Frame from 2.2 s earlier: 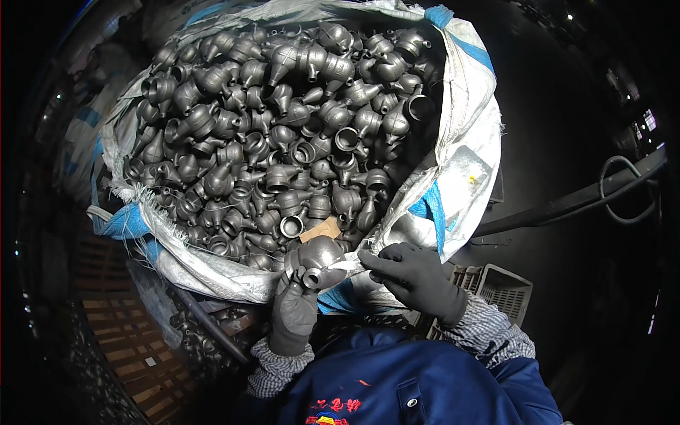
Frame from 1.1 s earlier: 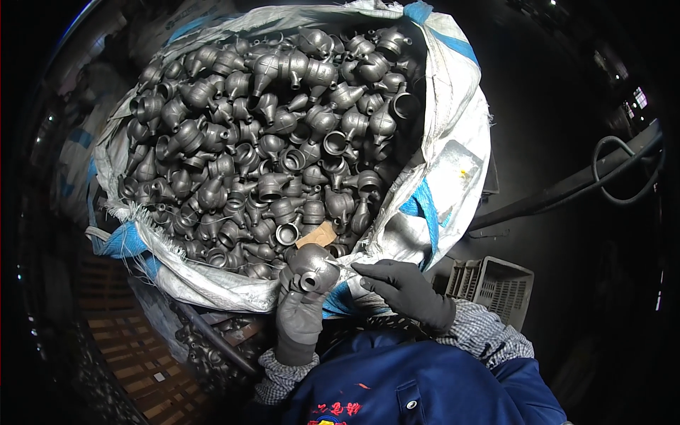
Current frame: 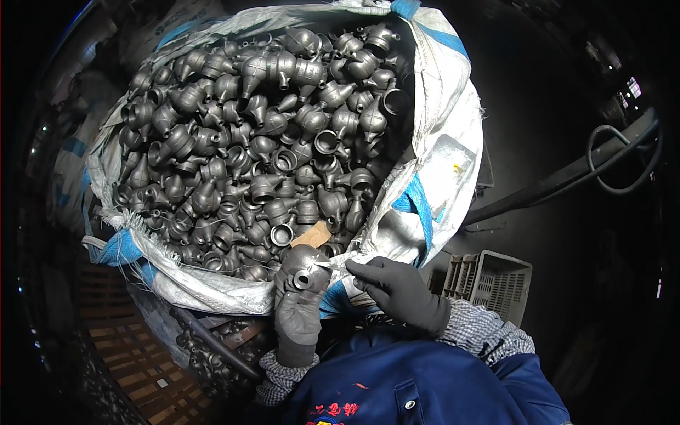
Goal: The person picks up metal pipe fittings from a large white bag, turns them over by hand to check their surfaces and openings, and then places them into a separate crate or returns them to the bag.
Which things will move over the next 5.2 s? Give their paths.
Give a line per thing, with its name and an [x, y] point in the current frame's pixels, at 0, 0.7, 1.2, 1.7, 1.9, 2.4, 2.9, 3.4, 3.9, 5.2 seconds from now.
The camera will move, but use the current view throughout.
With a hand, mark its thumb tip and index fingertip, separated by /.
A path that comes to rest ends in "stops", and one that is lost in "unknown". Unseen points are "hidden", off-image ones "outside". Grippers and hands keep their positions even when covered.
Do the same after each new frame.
gray metal pipe fitting: [306, 269] [304, 270] [302, 271] [305, 272] [311, 272] [318, 268] [321, 269] [330, 268] [331, 266] [358, 235]
small metal scraper blade: [336, 265] [333, 271] [333, 279] [334, 276] [338, 236] [337, 238] [339, 243] [350, 242] [354, 239] [409, 226]
left hand: [291, 286]/[281, 264] [291, 286]/[280, 263] [287, 287]/[283, 264] [290, 287]/[286, 263] [294, 291]/[295, 265] [303, 291]/[302, 268] [304, 285]/[304, 265] [315, 279]/[312, 258] [311, 279]/[314, 259] [326, 244]/[343, 225]
right hand: [365, 288]/[349, 265] [365, 292]/[345, 267] [366, 293]/[343, 271] [362, 291]/[346, 267] [338, 283]/[344, 238] [332, 275]/[338, 235] [338, 280]/[338, 237] [351, 281]/[345, 237] [354, 277]/[348, 237] [405, 247]/[396, 252]

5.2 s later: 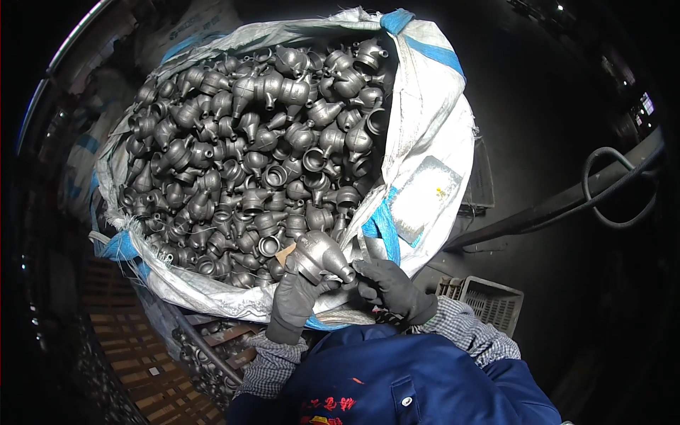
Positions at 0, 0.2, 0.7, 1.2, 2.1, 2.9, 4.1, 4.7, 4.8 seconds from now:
gray metal pipe fitting: [255, 200] [255, 200] [255, 200] [255, 200] [255, 200] hidden [297, 262] [291, 275] [290, 269]
small metal scraper blade: [364, 253] [358, 250] [424, 220] [450, 193] [449, 194] [399, 247] [314, 210] [327, 256] [315, 274]
left hand: [286, 263]/[310, 245] [287, 265]/[310, 250] [181, 297]/[188, 287] [229, 243]/[234, 237] [251, 225]/[248, 218] [281, 211]/[278, 193] [258, 271]/[266, 241] [239, 257]/[281, 245] [242, 252]/[275, 240]
right hand: [356, 274]/[350, 277] [353, 276]/[339, 268] [428, 232]/[423, 218] [451, 203]/[451, 193] [456, 202]/[452, 196] [401, 257]/[391, 252] [294, 235]/[303, 240] [313, 274]/[309, 273] [307, 288]/[303, 283]

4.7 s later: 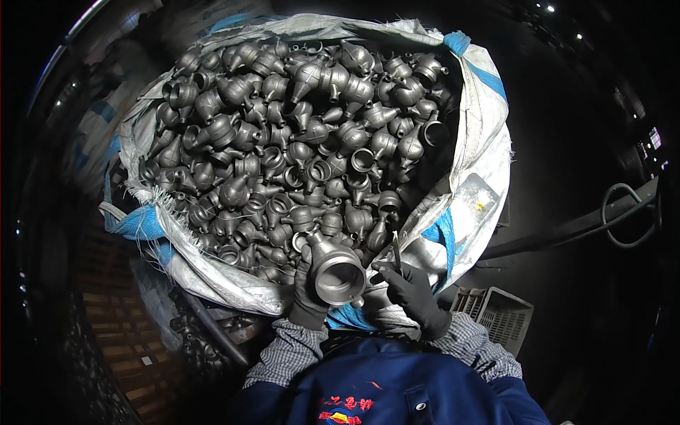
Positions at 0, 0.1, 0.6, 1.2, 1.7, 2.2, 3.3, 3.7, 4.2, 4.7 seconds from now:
gray metal pipe fitting: [336, 273] [334, 268] [335, 260] [349, 259] [365, 279] [333, 261] [337, 264] stops
small metal scraper blade: [396, 255] [382, 272] [393, 270] [402, 249] [404, 232] [376, 279] [375, 276] [376, 277] [372, 281] [377, 277]
left hand: [300, 249]/[344, 241] [299, 245]/[338, 235] [312, 250]/[331, 247] [328, 265]/[331, 251] [353, 291]/[361, 280] [325, 282]/[333, 271] [336, 288]/[343, 275] stops
right hand: [382, 272]/[373, 271] [374, 286]/[365, 281] [372, 295]/[363, 282] [379, 276]/[381, 253] [389, 263]/[382, 246] [399, 304]/[390, 280] stops

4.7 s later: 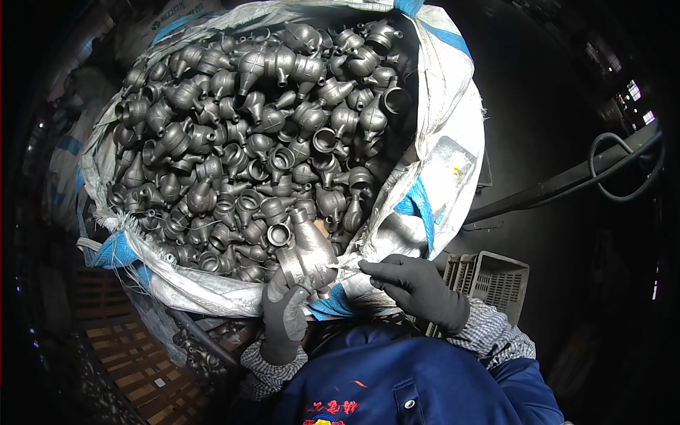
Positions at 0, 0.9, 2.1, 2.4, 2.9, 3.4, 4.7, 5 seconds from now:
gray metal pipe fitting: [307, 257] [326, 257] [328, 256] [325, 257] [318, 263] [318, 265] [313, 262] [319, 265]
small metal scraper blade: [348, 265] [349, 244] [361, 241] [375, 238] [351, 258] stops
left hand: [307, 286]/[314, 265] [324, 287]/[322, 262] [334, 286]/[332, 271] [324, 284]/[322, 256] [323, 288]/[320, 271] stops
right hand: [382, 288]/[363, 268] [347, 276]/[349, 234] [348, 264]/[351, 231] [367, 264]/[366, 233] [380, 284]/[365, 257] [382, 293]/[360, 267] [376, 290]/[357, 265] [386, 284]/[362, 262]

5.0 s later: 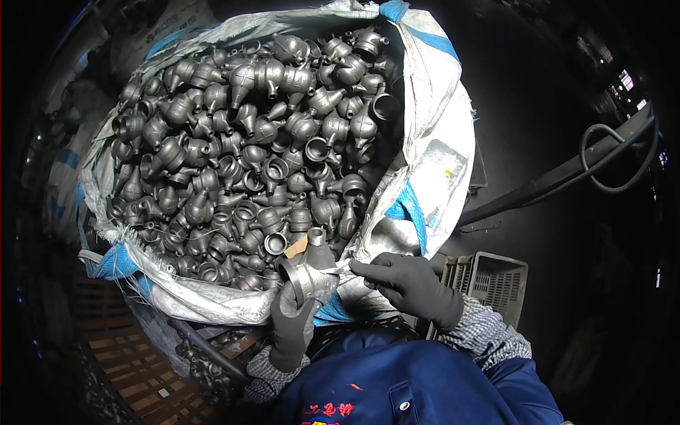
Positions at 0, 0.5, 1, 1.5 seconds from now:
gray metal pipe fitting: [312, 272] [325, 275] [336, 280] [334, 278]
small metal scraper blade: [341, 269] [342, 232] [363, 235] [361, 247]
left hand: [316, 296]/[311, 276] [334, 302]/[332, 280] [330, 303]/[329, 281] [344, 296]/[344, 282]
right hand: [378, 288]/[352, 267] [336, 275]/[350, 225] [353, 280]/[346, 249] [340, 269]/[351, 239]

